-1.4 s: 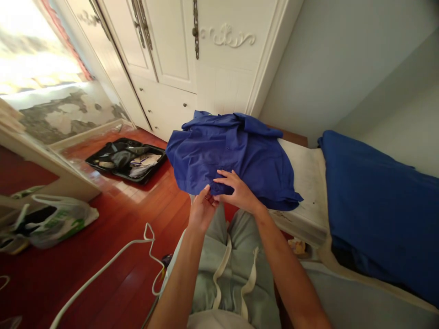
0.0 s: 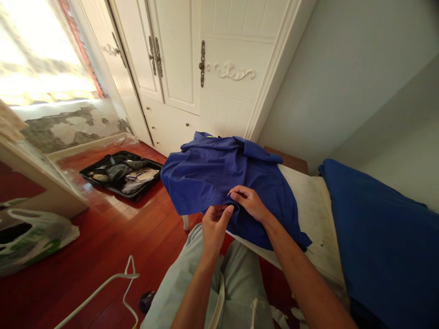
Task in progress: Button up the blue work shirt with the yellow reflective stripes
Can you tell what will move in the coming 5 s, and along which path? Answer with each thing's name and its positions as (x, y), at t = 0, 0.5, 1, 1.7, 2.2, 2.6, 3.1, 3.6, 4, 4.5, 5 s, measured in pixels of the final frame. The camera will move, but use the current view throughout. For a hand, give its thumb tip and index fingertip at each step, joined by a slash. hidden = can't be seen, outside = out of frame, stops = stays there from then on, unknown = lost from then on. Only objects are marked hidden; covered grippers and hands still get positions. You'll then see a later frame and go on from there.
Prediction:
left hand: (231, 207)/(228, 208) (231, 210)/(231, 209) (232, 212)/(231, 210) (230, 215)/(225, 202) (229, 214)/(225, 205) (227, 212)/(226, 209) (227, 213)/(226, 210) (224, 212)/(223, 209) (222, 211)/(223, 210) (221, 209)/(223, 213) (228, 214)/(225, 213)
right hand: (229, 195)/(228, 196) (229, 203)/(225, 195) (229, 204)/(225, 197) (230, 202)/(224, 196) (231, 207)/(225, 199) (229, 209)/(224, 197) (229, 207)/(223, 199) (230, 211)/(222, 199) (230, 214)/(222, 201) (229, 213)/(222, 203) (229, 211)/(224, 207)

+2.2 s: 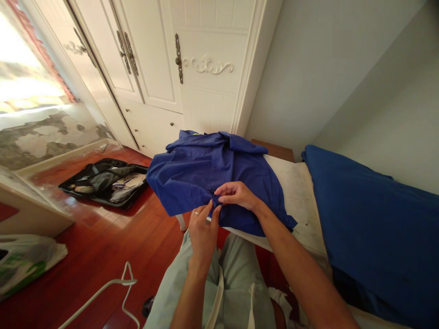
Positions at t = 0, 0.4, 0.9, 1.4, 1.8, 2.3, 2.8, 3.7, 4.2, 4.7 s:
left hand: (218, 208)/(214, 200) (216, 207)/(216, 204) (216, 208)/(215, 205) (213, 207)/(213, 204) (211, 206)/(213, 205) (210, 204)/(213, 209) (218, 208)/(215, 208) (206, 205)/(209, 208) (184, 208)/(185, 212) (217, 197)/(215, 190)
right hand: (219, 201)/(214, 194) (218, 203)/(213, 193) (218, 201)/(212, 195) (219, 205)/(211, 195) (219, 208)/(211, 197) (218, 207)/(211, 198) (218, 205)/(213, 202) (217, 200)/(214, 198) (231, 179)/(232, 182) (215, 196)/(217, 189)

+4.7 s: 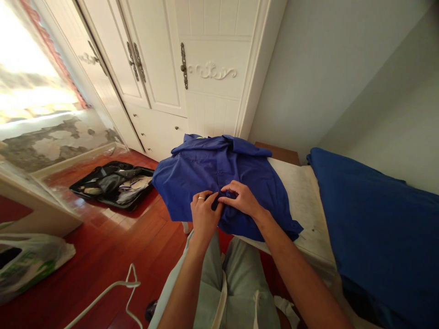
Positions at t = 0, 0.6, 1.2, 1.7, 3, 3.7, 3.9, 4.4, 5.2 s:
left hand: (220, 199)/(219, 193) (226, 190)/(224, 185) (222, 178)/(222, 179) (222, 173)/(222, 175) (223, 175)/(220, 178) (224, 175)/(221, 179) (223, 176)/(221, 179) (226, 178)/(224, 180) (225, 174)/(219, 177)
right hand: (219, 199)/(220, 192) (229, 186)/(227, 187) (225, 178)/(225, 179) (226, 174)/(229, 179) (223, 174)/(221, 173) (224, 176)/(221, 174) (226, 175)/(222, 174) (225, 176)/(223, 175) (224, 177)/(222, 172)

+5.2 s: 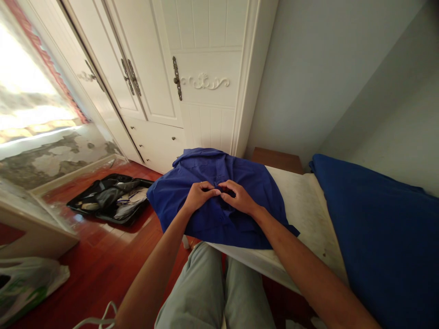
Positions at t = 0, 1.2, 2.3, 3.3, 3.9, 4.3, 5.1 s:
left hand: (221, 192)/(216, 194) (220, 185)/(213, 185) (222, 201)/(221, 197) (221, 197)/(220, 198) (217, 198)/(220, 193) (223, 199)/(221, 197) (216, 197)/(218, 193)
right hand: (221, 195)/(218, 188) (229, 193)/(242, 196) (222, 200)/(223, 189) (225, 195)/(222, 194) (226, 195)/(223, 196) (223, 195)/(222, 194) (232, 186)/(230, 187)

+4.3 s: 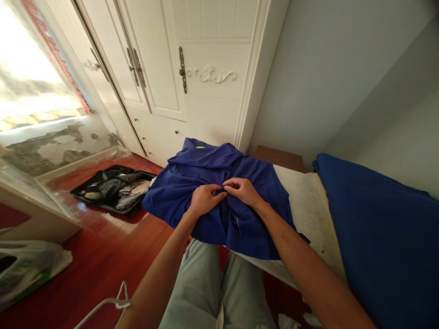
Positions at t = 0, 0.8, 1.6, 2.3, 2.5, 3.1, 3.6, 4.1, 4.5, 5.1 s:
blue work shirt with yellow reflective stripes: (222, 193) (223, 193) (221, 198) (221, 201) (220, 205) (220, 204) (219, 199) stops
left hand: (225, 192)/(223, 191) (218, 190)/(220, 186) (212, 199)/(213, 207) (171, 141)/(168, 135) (177, 147)/(169, 135) (219, 209)/(221, 198) (219, 191)/(216, 197) (223, 194)/(220, 194) (222, 188)/(218, 191) (221, 193)/(221, 192)
right hand: (225, 188)/(223, 187) (233, 180)/(232, 181) (246, 201)/(243, 199) (233, 229)/(226, 232) (225, 192)/(215, 192) (220, 203)/(223, 200) (218, 202)/(222, 195) (229, 191)/(223, 187) (221, 190)/(219, 182) (225, 189)/(223, 189)

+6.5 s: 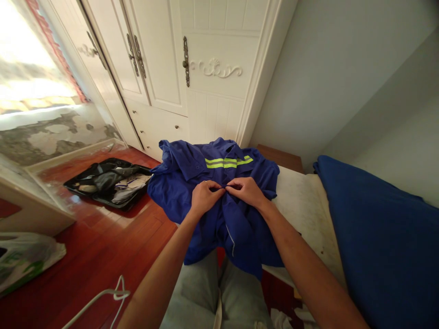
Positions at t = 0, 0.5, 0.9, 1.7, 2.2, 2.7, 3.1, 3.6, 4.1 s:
left hand: (223, 189)/(222, 189) (223, 190)/(222, 190) (221, 191)/(224, 191) (221, 190)/(223, 191) (224, 186)/(224, 190) (215, 179)/(213, 192) (229, 175)/(222, 170) (225, 174)/(227, 176) (230, 180)/(234, 182)
right hand: (227, 189)/(226, 188) (228, 190)/(226, 190) (227, 193)/(225, 193) (226, 187)/(221, 185) (227, 186)/(223, 185) (251, 174)/(249, 174) (246, 170)/(241, 172) (228, 182)/(229, 170) (231, 175)/(231, 177)

